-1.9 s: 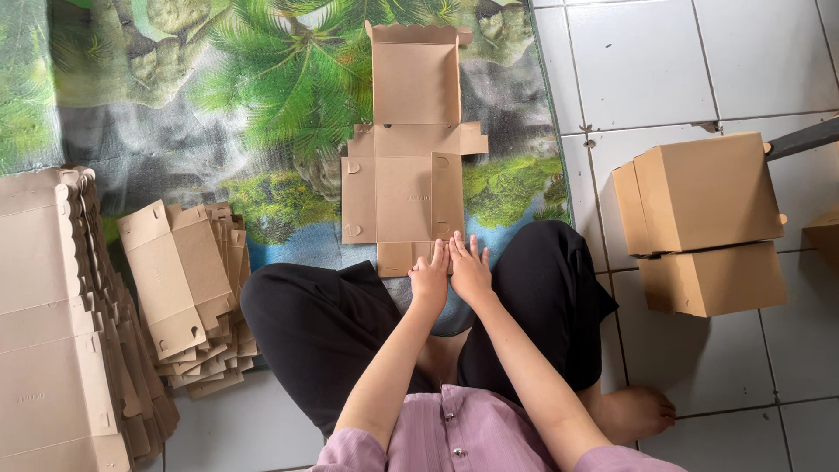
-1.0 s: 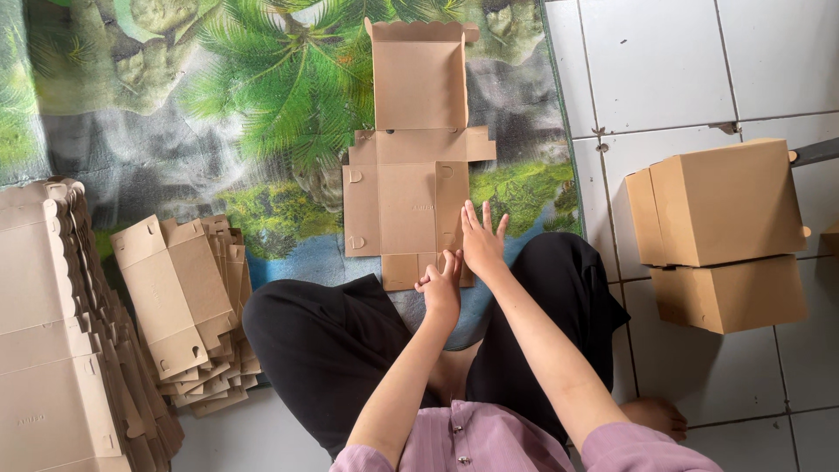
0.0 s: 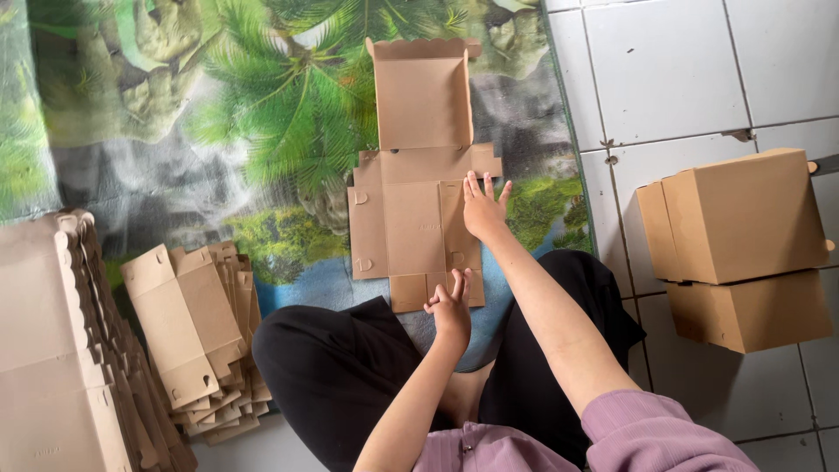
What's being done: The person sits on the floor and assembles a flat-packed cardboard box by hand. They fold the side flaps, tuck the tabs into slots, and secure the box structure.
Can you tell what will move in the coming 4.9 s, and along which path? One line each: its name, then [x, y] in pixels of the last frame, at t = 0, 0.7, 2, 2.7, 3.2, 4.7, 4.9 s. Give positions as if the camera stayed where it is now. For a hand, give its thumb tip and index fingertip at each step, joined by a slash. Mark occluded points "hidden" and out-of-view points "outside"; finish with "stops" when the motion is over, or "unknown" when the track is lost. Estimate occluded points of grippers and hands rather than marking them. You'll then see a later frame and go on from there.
right hand: [477, 207]/[467, 180] [467, 254]/[465, 212] [478, 305]/[465, 271] [465, 265]/[465, 233] [473, 233]/[463, 203] [463, 258]/[460, 221] [457, 265]/[461, 227]

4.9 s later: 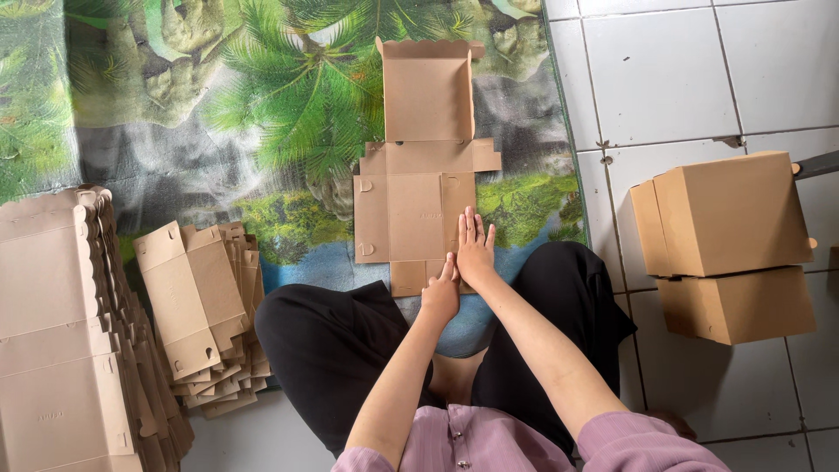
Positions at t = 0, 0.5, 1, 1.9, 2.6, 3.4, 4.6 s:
flat brown cardboard box blank with scalloped lid: [426, 173] [426, 174] [427, 177] [431, 192] [439, 197] stops
left hand: [448, 298]/[456, 267] [445, 304]/[454, 270] [432, 310]/[448, 276] [410, 295]/[401, 290] [405, 292]/[385, 287] [416, 312]/[418, 281] [416, 302]/[419, 289]
right hand: [458, 252]/[462, 216] [455, 263]/[460, 235] [461, 296]/[456, 267] [473, 312]/[453, 272] [461, 313]/[443, 297] [448, 310]/[442, 293] [417, 279]/[405, 255]

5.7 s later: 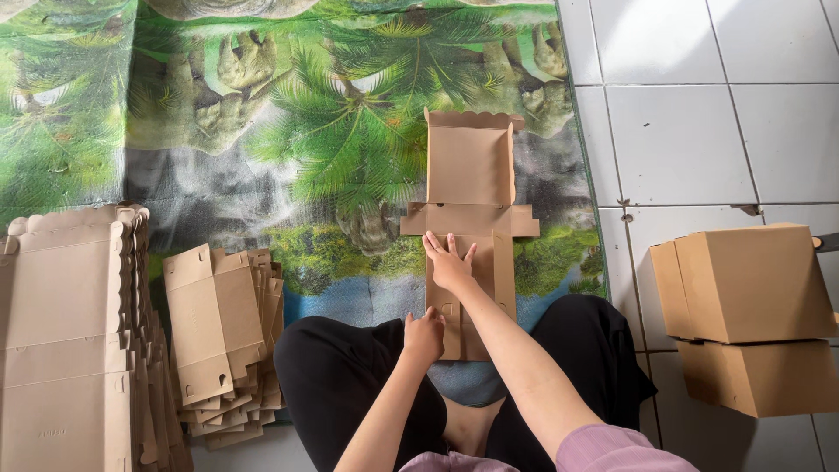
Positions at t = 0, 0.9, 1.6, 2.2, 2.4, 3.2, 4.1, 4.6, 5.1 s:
left hand: [433, 340]/[440, 319] [439, 365]/[441, 323] [448, 379]/[445, 350] [442, 378]/[443, 351] [441, 380]/[442, 351] stops
right hand: [447, 272]/[425, 240] [439, 319]/[428, 289] [450, 353]/[434, 324] [452, 333]/[428, 301] [454, 315]/[428, 281] [445, 278]/[425, 246] [446, 346]/[430, 315] [453, 357]/[432, 333] [531, 316]/[517, 295]

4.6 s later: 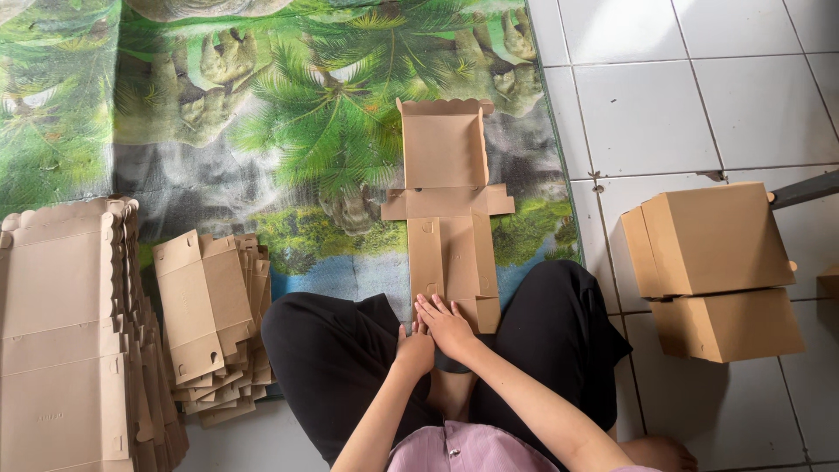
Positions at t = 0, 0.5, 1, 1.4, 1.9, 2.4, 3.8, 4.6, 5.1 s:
left hand: [422, 353]/[429, 326] [422, 352]/[427, 323] [423, 328]/[425, 315] [463, 334]/[435, 296] [456, 323]/[431, 294] unknown
right hand: [437, 327]/[416, 306] [506, 279]/[491, 259] [481, 283]/[474, 269] [483, 272]/[475, 263] [495, 231]/[513, 215] [486, 239]/[476, 207] [482, 245]/[474, 204] [466, 213]/[475, 183] [412, 239]/[398, 227]

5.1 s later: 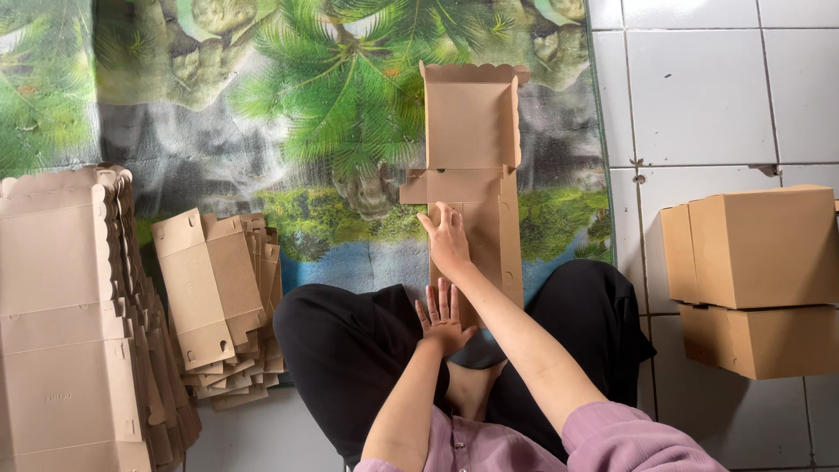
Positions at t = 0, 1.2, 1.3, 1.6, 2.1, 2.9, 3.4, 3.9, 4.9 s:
right hand: [435, 230]/[421, 217] [437, 202]/[428, 180] [435, 200]/[427, 177] [435, 195]/[429, 164] [435, 209]/[429, 184] [438, 202]/[429, 174] [436, 198]/[427, 171] [440, 234]/[430, 207] [532, 273]/[531, 238]

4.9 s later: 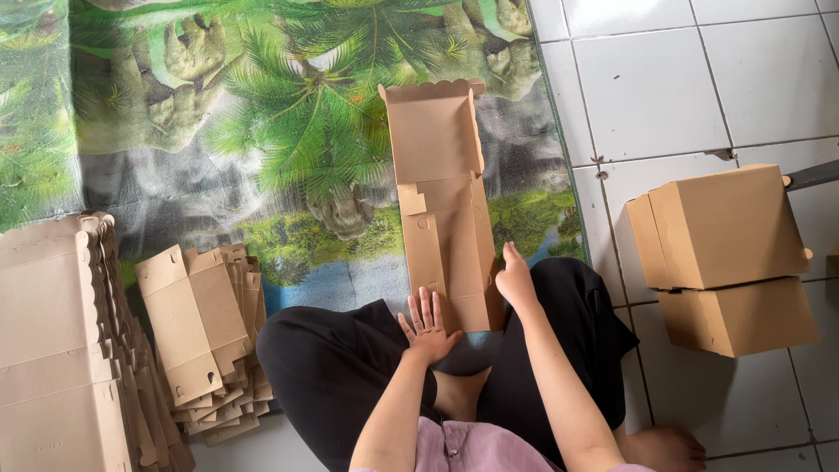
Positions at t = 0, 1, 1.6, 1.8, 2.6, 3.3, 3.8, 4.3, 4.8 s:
right hand: [509, 276]/[504, 242] [487, 249]/[478, 213] [483, 217]/[476, 183] [483, 216]/[476, 181] [486, 250]/[478, 220] [478, 278]/[483, 260] [459, 295]/[482, 276] [473, 295]/[485, 274] [443, 295]/[475, 265]

